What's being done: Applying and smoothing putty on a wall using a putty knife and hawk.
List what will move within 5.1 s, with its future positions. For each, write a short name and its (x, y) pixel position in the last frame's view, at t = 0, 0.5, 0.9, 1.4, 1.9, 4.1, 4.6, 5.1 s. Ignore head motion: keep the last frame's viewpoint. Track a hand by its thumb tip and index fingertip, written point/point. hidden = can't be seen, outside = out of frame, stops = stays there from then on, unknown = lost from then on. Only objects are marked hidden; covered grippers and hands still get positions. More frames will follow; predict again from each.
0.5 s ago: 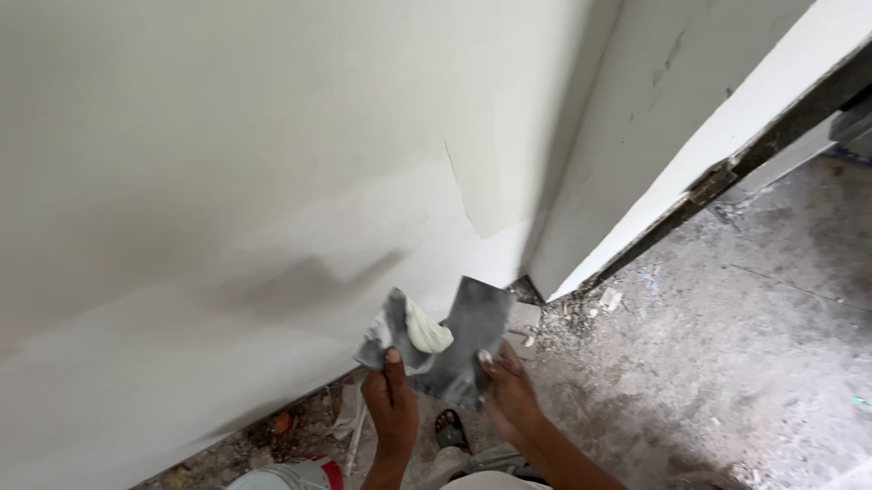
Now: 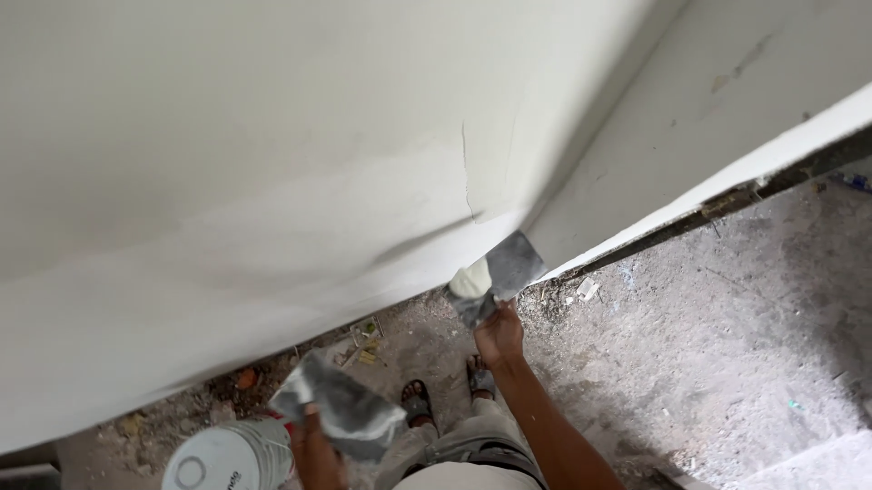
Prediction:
rectangular steel putty blade: (495, 276) (498, 254) (498, 240) (425, 193) (376, 181) (495, 175) (489, 102) (362, 348)
putty-smeared steel plate (hawk): (360, 404) (316, 472) (329, 455) (316, 417) (322, 414) hidden hidden hidden
right hand: (495, 298)/(495, 286) (493, 268)/(497, 258) (490, 250)/(501, 237) (415, 203)/(428, 194) (392, 214)/(393, 205) (465, 184)/(494, 176) (457, 131)/(490, 110) (379, 391)/(370, 389)

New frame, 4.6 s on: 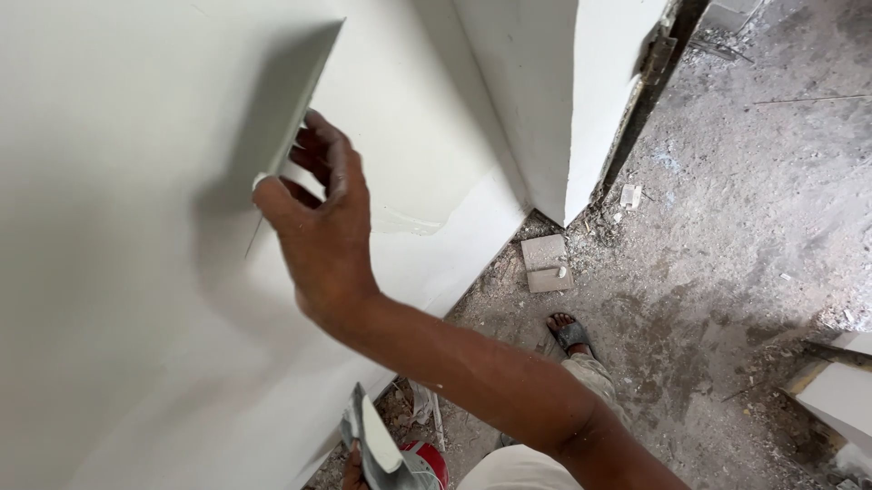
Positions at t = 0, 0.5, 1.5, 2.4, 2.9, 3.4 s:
rectangular steel putty blade: (293, 129) (323, 454) (420, 310) (433, 235) (366, 249) (218, 277)
putty-smeared steel plate (hawk): hidden hidden (401, 425) outside (373, 474) (361, 461)
right hand: (266, 191)/(308, 132) outside (438, 339)/(432, 308) (433, 249)/(434, 240) (362, 260)/(371, 245) (202, 289)/(229, 268)

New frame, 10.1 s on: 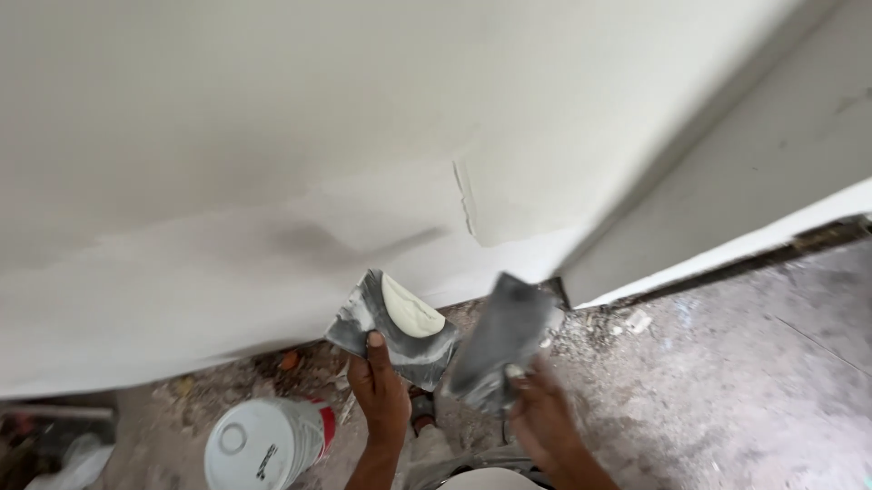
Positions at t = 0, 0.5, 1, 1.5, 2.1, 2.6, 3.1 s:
rectangular steel putty blade: (501, 342) (455, 313) (470, 285) (468, 251) (419, 215) (335, 159) (366, 239)
putty-smeared steel plate (hawk): (394, 329) (363, 399) (232, 414) (266, 418) (287, 391) (300, 380) (286, 398)
left hand: (375, 347)/(389, 346) (350, 398)/(349, 420) (204, 409)/(217, 395) (238, 416)/(248, 422) (266, 381)/(274, 375) (280, 373)/(287, 376) (261, 376)/(276, 368)
right hand: (514, 373)/(515, 350) (454, 348)/(462, 322) (465, 305)/(472, 290) (461, 268)/(471, 256) (409, 222)/(424, 216) (321, 161)/(344, 160) (368, 280)/(374, 279)

